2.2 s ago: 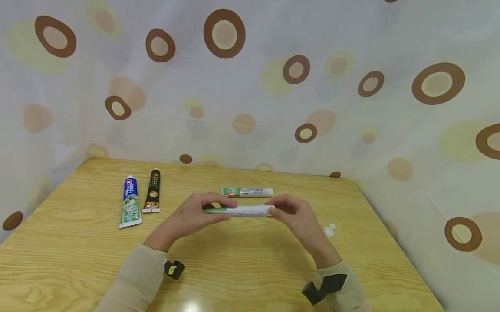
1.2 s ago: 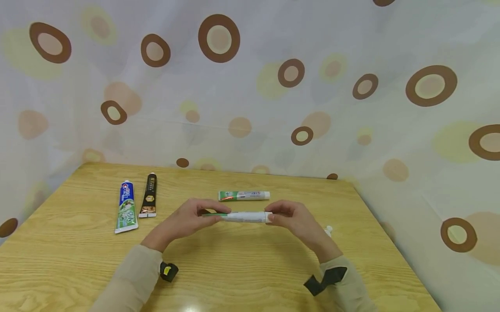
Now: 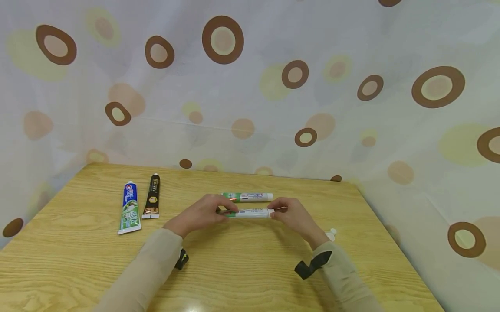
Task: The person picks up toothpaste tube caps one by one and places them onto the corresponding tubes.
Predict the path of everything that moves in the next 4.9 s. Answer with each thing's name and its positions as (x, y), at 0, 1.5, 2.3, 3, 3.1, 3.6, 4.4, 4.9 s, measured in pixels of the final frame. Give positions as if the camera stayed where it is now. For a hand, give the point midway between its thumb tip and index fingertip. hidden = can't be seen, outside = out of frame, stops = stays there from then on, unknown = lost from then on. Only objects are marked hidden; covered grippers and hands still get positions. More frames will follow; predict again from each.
black toothpaste tube: (152, 197) (152, 197) (152, 197) (154, 187) (154, 187) (155, 187) (164, 188) (169, 191)
left hand: (241, 214) (239, 210) (194, 191) (174, 194) (172, 193) (172, 196) (178, 193) (180, 189)
right hand: (274, 209) (279, 202) (313, 204) (339, 218) (337, 220) (327, 229) (329, 232) (329, 233)

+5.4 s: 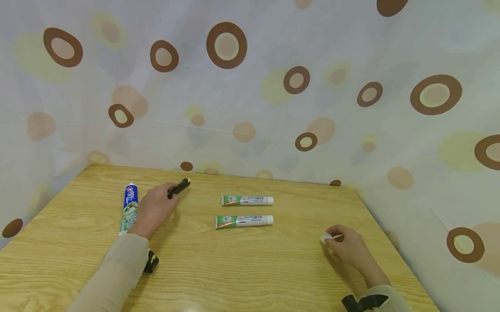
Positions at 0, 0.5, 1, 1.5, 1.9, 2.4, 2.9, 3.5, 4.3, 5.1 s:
black toothpaste tube: (174, 191) (181, 191) (193, 192) (202, 192) (208, 194) (216, 198) (224, 201) (232, 208) (239, 216) (237, 217)
white cap of black toothpaste: (326, 238) (327, 235) (327, 233) (322, 227) (319, 223) (314, 219) (302, 214) (282, 210) (269, 216) (268, 216)
left hand: (186, 188) (195, 190) (204, 192) (210, 194) (214, 196) (221, 198) (228, 203) (236, 210) (239, 217) (238, 217)
right hand: (327, 234) (327, 230) (327, 225) (322, 219) (320, 216) (317, 213) (307, 209) (287, 206) (273, 212) (274, 209)

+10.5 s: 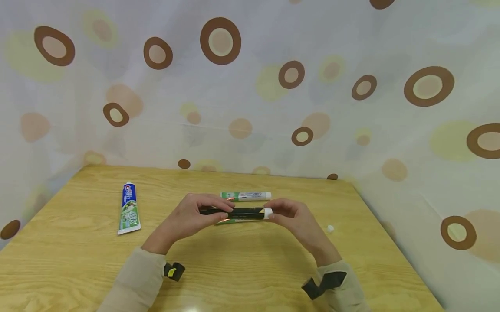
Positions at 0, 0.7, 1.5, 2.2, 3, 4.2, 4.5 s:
black toothpaste tube: (236, 213) (236, 213) (235, 213) (235, 213) (238, 219) (237, 234) (237, 237)
white cap of black toothpaste: (268, 213) (267, 215) (266, 214) (265, 212) (268, 220) (262, 231) (262, 234)
left hand: (237, 212) (237, 211) (236, 210) (237, 211) (241, 220) (236, 234) (235, 237)
right hand: (271, 208) (271, 209) (269, 208) (269, 207) (270, 211) (266, 223) (266, 226)

